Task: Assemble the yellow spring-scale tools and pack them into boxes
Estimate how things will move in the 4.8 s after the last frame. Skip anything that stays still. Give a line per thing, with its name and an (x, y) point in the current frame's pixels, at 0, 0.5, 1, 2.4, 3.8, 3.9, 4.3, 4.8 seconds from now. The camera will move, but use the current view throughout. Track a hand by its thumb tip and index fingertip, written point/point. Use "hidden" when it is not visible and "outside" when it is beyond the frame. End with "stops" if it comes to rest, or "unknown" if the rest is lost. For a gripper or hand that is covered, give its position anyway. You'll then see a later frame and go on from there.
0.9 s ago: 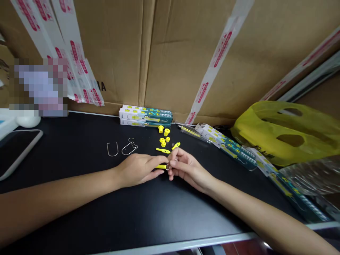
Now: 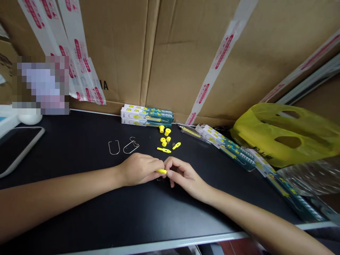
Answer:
yellow spring-scale body: (160, 171) (162, 172) (159, 167) (159, 166) stops
U-shaped metal wire loop: (161, 177) (159, 183) (165, 176) (167, 168) stops
left hand: (165, 174)/(160, 175) (166, 174)/(158, 176) (163, 169)/(162, 167) (162, 169)/(159, 178) (163, 165)/(159, 175) stops
right hand: (164, 173)/(166, 174) (159, 183)/(166, 177) (163, 171)/(170, 169) (168, 166)/(171, 177) (167, 168)/(173, 176) stops

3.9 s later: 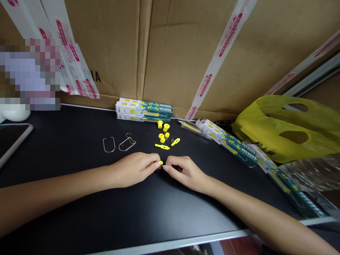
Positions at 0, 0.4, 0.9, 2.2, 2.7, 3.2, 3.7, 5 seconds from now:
yellow spring-scale body: (160, 163) (159, 165) (159, 164) (157, 165) (157, 166) (157, 165) (158, 165) (155, 168)
U-shaped metal wire loop: (163, 167) (162, 169) (162, 168) (161, 170) (161, 171) (161, 171) (161, 171) (162, 175)
left hand: (161, 164)/(156, 173) (160, 166)/(155, 174) (160, 166)/(154, 173) (160, 168)/(153, 173) (160, 168)/(153, 173) (160, 168)/(152, 174) (159, 168)/(152, 174) (161, 171)/(152, 175)

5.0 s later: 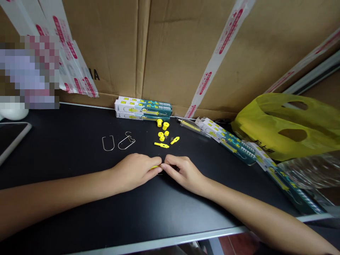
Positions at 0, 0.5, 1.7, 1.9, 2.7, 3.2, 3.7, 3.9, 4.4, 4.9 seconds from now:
U-shaped metal wire loop: (161, 173) (160, 173) (163, 167) stops
right hand: (162, 165)/(170, 173) (163, 168)/(166, 173) (164, 168)/(172, 174) (164, 167)/(173, 174) (164, 167)/(171, 173) (162, 168)/(169, 175) (163, 170)/(168, 176) (163, 170)/(169, 176) (163, 168)/(169, 176) (163, 172)/(169, 174)

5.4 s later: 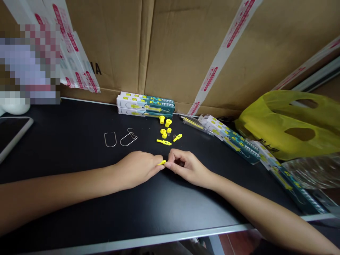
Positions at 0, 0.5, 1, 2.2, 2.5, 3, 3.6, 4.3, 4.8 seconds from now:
yellow spring-scale body: (161, 163) (163, 162) (162, 160) (162, 162) (162, 162) (161, 163) (161, 166) (161, 168) (164, 170)
left hand: (162, 166)/(154, 170) (161, 165)/(154, 171) (161, 164)/(154, 171) (162, 164)/(156, 173) (162, 165)/(158, 174) (160, 165)/(157, 177) (162, 169)/(161, 183) (166, 171)/(160, 184) (167, 174)/(171, 161)
right hand: (164, 168)/(173, 169) (165, 165)/(174, 166) (165, 162)/(173, 166) (164, 167)/(172, 169) (164, 166)/(171, 169) (166, 169)/(172, 167) (162, 170)/(170, 170) (162, 172)/(169, 172) (168, 173)/(171, 178)

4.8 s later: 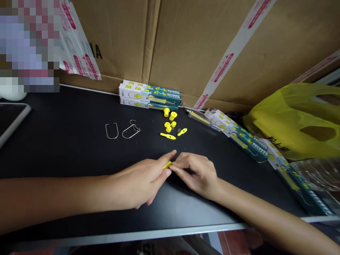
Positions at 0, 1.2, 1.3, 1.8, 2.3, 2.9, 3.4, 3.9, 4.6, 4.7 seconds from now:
yellow spring-scale body: (167, 165) (166, 162) (165, 158) (167, 157) (168, 157) (167, 162) (168, 162) (168, 165) (169, 169) (170, 163)
U-shaped metal wire loop: hidden (178, 162) (174, 159) (174, 157) (174, 158) (172, 162) (173, 162) (174, 167) (172, 161) (174, 161)
left hand: (171, 169)/(174, 156) (172, 165)/(162, 173) (171, 163)/(160, 170) (169, 158)/(169, 170) (167, 159)/(166, 171) (167, 164)/(166, 177) (171, 164)/(165, 176) (170, 168)/(162, 179) (172, 169)/(164, 176) (172, 165)/(165, 172)
right hand: (172, 168)/(176, 174) (174, 165)/(179, 167) (173, 164)/(177, 165) (173, 162)/(178, 162) (174, 161)/(177, 164) (172, 164)/(178, 167) (171, 164)/(177, 165) (175, 169)/(178, 172) (177, 158)/(186, 160) (180, 157)/(189, 160)

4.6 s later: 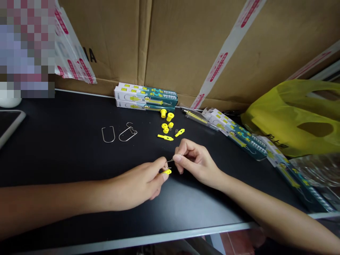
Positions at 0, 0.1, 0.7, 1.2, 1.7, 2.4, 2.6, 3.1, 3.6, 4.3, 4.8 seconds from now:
yellow spring-scale body: (167, 172) (167, 166) (163, 159) (164, 163) (163, 163) (163, 166) (163, 165) (163, 166) (164, 165) (153, 161) (164, 140)
U-shaped metal wire loop: (169, 164) (171, 164) (172, 160) (169, 164) (168, 163) (169, 167) (168, 165) (167, 165) (171, 166) (177, 166) (174, 174)
left hand: (169, 171)/(162, 179) (169, 168)/(163, 175) (167, 163)/(163, 173) (164, 168)/(161, 178) (165, 167)/(161, 176) (166, 169)/(159, 180) (164, 169)/(157, 179) (164, 172)/(156, 180) (166, 166)/(172, 153) (166, 126)/(168, 134) (166, 125)/(164, 125)
right hand: (174, 160)/(183, 162) (176, 159)/(186, 162) (171, 164)/(176, 165) (167, 169)/(176, 169) (165, 166)/(173, 167) (168, 171)/(173, 172) (167, 172)/(172, 172) (166, 169)/(173, 170) (172, 170)/(168, 173) (175, 157)/(179, 156) (168, 160)/(174, 157)

